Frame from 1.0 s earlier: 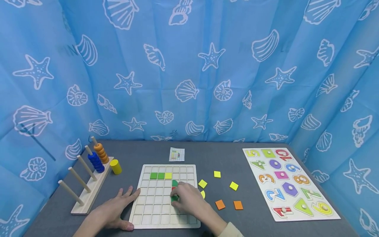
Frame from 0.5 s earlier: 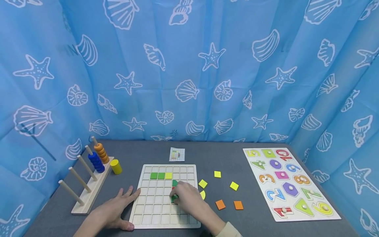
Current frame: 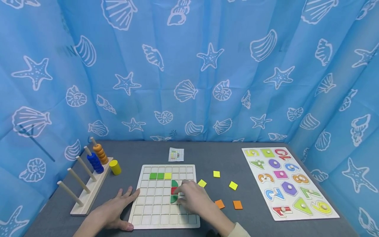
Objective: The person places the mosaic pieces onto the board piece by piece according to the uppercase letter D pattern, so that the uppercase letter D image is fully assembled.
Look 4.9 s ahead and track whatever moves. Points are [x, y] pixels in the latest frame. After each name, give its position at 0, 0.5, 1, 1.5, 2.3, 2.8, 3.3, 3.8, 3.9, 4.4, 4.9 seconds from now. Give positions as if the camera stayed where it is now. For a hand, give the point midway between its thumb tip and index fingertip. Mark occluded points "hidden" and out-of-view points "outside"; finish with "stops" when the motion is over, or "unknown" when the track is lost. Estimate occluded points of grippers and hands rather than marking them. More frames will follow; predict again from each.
yellow quarter-circle tile: [201, 195] [201, 195] [201, 196] [201, 197] [203, 199] [197, 200] [181, 202] [167, 207] [166, 208] stops
right hand: [179, 199] [197, 200] [203, 198] [201, 200] [203, 203] [198, 203] [182, 206] [169, 212] [167, 212] stops

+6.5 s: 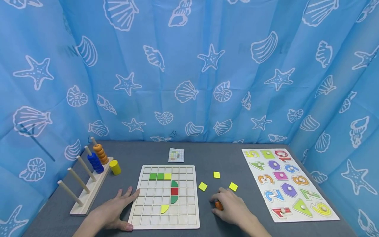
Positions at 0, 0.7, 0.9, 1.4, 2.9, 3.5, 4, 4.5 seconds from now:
orange square tile: [219, 205] [219, 206] [217, 207] [212, 207] [158, 209] stops
right hand: [215, 208] [217, 209] [216, 210] [210, 210] [158, 212] [161, 211] [160, 211] [164, 208]

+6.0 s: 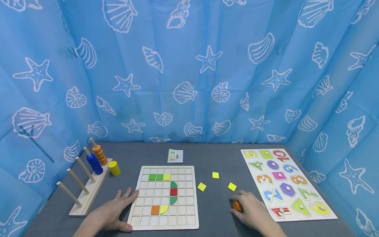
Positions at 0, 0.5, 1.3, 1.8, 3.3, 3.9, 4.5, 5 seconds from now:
orange square tile: [236, 206] [237, 206] [233, 206] [224, 203] [159, 208] [146, 211] stops
right hand: [234, 208] [236, 209] [232, 209] [222, 205] [158, 210] [147, 213] [150, 212] [149, 211]

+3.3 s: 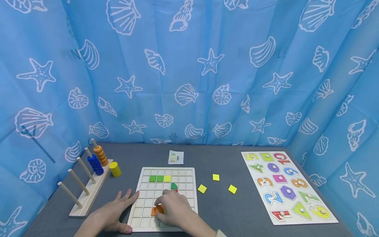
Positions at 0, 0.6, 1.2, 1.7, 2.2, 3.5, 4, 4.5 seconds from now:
orange square tile: [159, 209] [146, 212] stops
right hand: [158, 211] [147, 215] [151, 214] [149, 212] [165, 199] [204, 191] [203, 191] [197, 190]

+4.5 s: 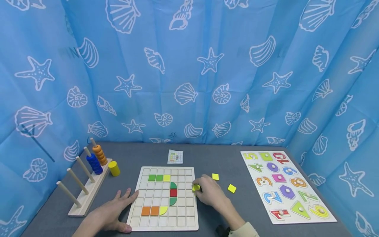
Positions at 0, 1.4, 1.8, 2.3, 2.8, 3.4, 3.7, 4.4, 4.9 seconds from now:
yellow square tile: [196, 188] [152, 203] [151, 202] stops
right hand: [197, 190] [155, 205] [155, 204] [155, 202] [153, 202] [167, 192] [182, 186] [217, 185] [229, 189]

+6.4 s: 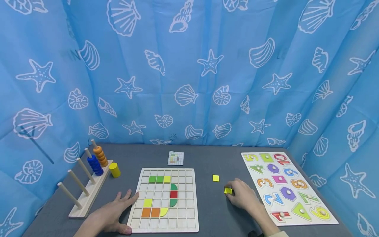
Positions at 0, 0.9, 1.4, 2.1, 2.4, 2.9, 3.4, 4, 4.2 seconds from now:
yellow square tile: [228, 190] [207, 188] [190, 188] [159, 195] [151, 195] stops
right hand: [229, 193] [208, 190] [191, 190] [161, 196] [155, 197] [156, 194] [155, 193] [192, 181] [204, 179]

